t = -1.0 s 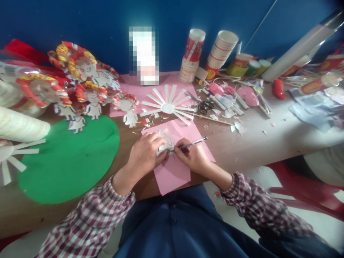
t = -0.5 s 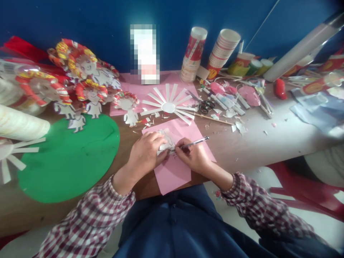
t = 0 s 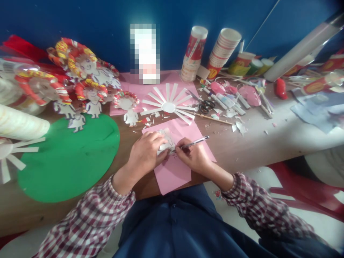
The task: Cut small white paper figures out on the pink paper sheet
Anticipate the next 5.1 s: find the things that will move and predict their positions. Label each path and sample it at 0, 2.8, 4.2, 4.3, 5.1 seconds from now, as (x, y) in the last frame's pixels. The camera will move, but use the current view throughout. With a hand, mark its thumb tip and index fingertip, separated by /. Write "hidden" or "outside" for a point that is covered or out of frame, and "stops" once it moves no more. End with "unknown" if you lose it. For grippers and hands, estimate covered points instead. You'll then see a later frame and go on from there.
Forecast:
black and clear ballpoint pen: (193, 143) hidden (189, 151) stops

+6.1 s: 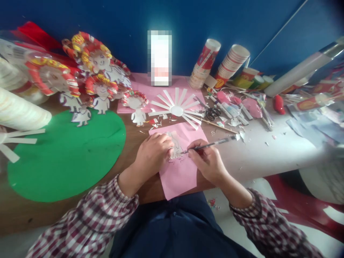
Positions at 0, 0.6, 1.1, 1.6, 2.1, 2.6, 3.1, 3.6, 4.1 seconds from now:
black and clear ballpoint pen: (210, 144) (194, 145) stops
right hand: (189, 151)/(187, 150) (179, 150)/(179, 150) stops

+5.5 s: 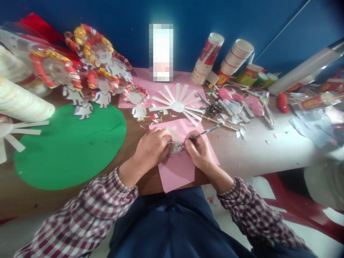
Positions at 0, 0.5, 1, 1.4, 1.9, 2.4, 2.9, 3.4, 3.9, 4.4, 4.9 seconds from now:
black and clear ballpoint pen: (201, 134) (201, 133) (199, 134) (213, 144) (198, 140) (196, 145) stops
right hand: (185, 140)/(186, 142) (187, 138)/(189, 140) (188, 137)/(190, 140) (191, 148)/(191, 147) (183, 148)/(184, 151) (179, 150)/(179, 149) stops

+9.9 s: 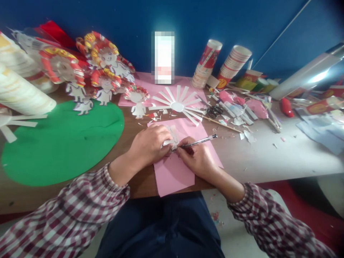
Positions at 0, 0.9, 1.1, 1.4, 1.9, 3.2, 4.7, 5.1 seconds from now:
black and clear ballpoint pen: (196, 143) (197, 142) (202, 138) (204, 137) (203, 142) (221, 134) (190, 142) (190, 142)
left hand: (172, 144)/(171, 142) (172, 144)/(170, 142) (171, 144)/(170, 142) (173, 139)/(170, 142) (165, 140)/(170, 142) (162, 142)/(170, 141) (168, 140)/(169, 141) (167, 140)/(169, 141)
right hand: (177, 149)/(178, 149) (179, 148)/(180, 149) (183, 145)/(184, 147) (184, 143)/(186, 144) (184, 146)/(184, 145) (198, 136)/(198, 137) (172, 146)/(172, 145) (172, 145)/(172, 145)

